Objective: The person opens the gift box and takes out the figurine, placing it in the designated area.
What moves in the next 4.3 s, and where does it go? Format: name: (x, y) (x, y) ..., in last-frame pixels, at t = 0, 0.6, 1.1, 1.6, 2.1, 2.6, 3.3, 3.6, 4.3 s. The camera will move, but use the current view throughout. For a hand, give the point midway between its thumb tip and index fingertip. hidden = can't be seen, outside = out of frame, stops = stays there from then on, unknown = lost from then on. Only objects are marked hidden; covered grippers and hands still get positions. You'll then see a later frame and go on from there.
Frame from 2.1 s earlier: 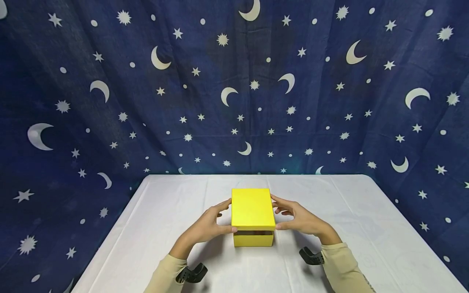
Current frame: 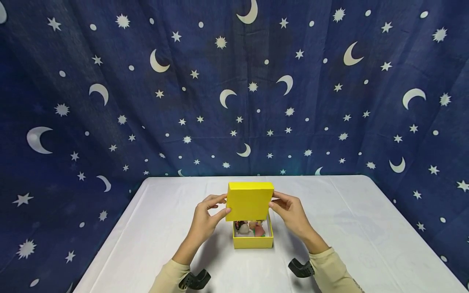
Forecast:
yellow box lid: (249, 201) (249, 199) (252, 197) (247, 194) (244, 193) (239, 195) (225, 198) (220, 200) (204, 205)
left hand: (231, 202) (229, 201) (229, 199) (229, 198) (226, 197) (221, 198) (206, 202) (200, 204) (185, 209)
right hand: (269, 199) (269, 198) (270, 196) (270, 195) (267, 195) (262, 198) (247, 203) (241, 205) (225, 210)

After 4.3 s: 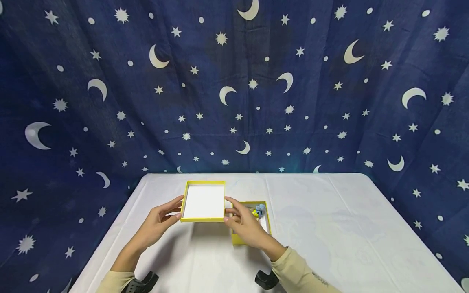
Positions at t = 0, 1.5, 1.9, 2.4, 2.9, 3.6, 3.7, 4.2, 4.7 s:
yellow box lid: (204, 202) (185, 211) (187, 211) (189, 211) (189, 212) stops
left hand: (184, 206) (166, 215) (170, 215) (172, 216) (173, 218) (173, 217) (172, 216) (168, 207) (176, 204)
right hand: (224, 208) (201, 217) (203, 216) (204, 216) (205, 218) (204, 216) (203, 216) (201, 213) (197, 213)

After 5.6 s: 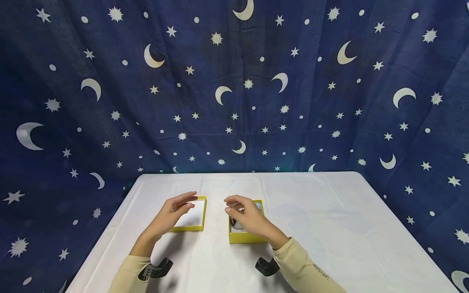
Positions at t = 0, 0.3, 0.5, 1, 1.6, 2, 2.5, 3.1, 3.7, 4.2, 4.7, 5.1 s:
pink and green figurine: (254, 226) (254, 226) (254, 226) (254, 226) (254, 226) (254, 226) (254, 226) (254, 226) (254, 226) (253, 227) (254, 225) (255, 212)
left hand: (196, 200) (207, 198) (214, 198) (227, 202) (232, 214) (232, 217) stops
right hand: (225, 207) (238, 203) (245, 201) (257, 198) (257, 208) (257, 213) (258, 221) (256, 225) (256, 227) (257, 229) (259, 222) (261, 209)

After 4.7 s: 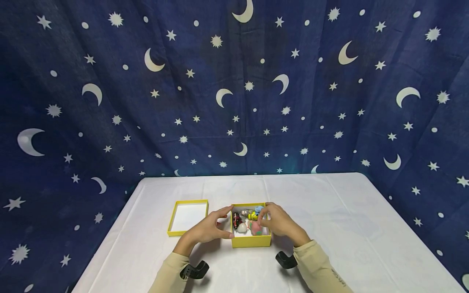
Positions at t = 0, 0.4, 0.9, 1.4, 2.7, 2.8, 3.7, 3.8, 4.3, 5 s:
pink and green figurine: (256, 228) (258, 215) (264, 202) (271, 199) (283, 190) (284, 190) (286, 196) (285, 197) (283, 200) (282, 207)
right hand: (262, 226) (264, 212) (271, 200) (274, 196) (287, 190) (287, 189) (289, 196) (289, 196) (287, 201) (285, 207)

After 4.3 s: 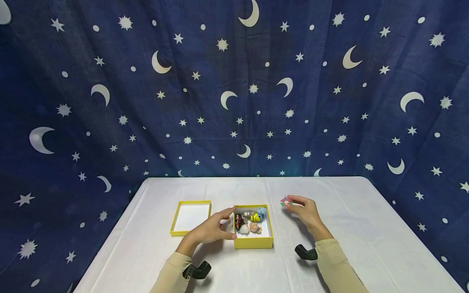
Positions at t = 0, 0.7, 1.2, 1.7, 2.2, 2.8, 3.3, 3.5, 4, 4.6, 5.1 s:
pink and green figurine: (286, 202) (284, 209) stops
right hand: (290, 203) (288, 209) (287, 211) (289, 211) (289, 211) (288, 202) (278, 201) (274, 203) (263, 211) (257, 222) (256, 227)

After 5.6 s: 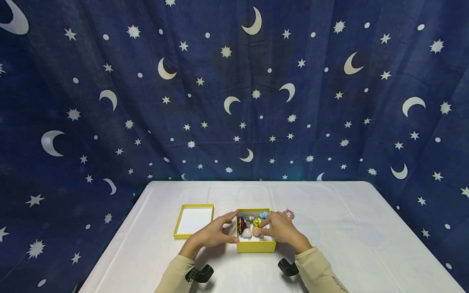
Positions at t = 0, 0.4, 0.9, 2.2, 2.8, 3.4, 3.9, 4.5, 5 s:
peach-colored figurine: (257, 232) (257, 232) (256, 232) (262, 215) (266, 208) (275, 202) (278, 202) (287, 200) (293, 201)
right hand: (260, 233) (261, 235) (259, 236) (265, 219) (271, 210) (274, 202) (278, 202) (287, 201) (293, 200)

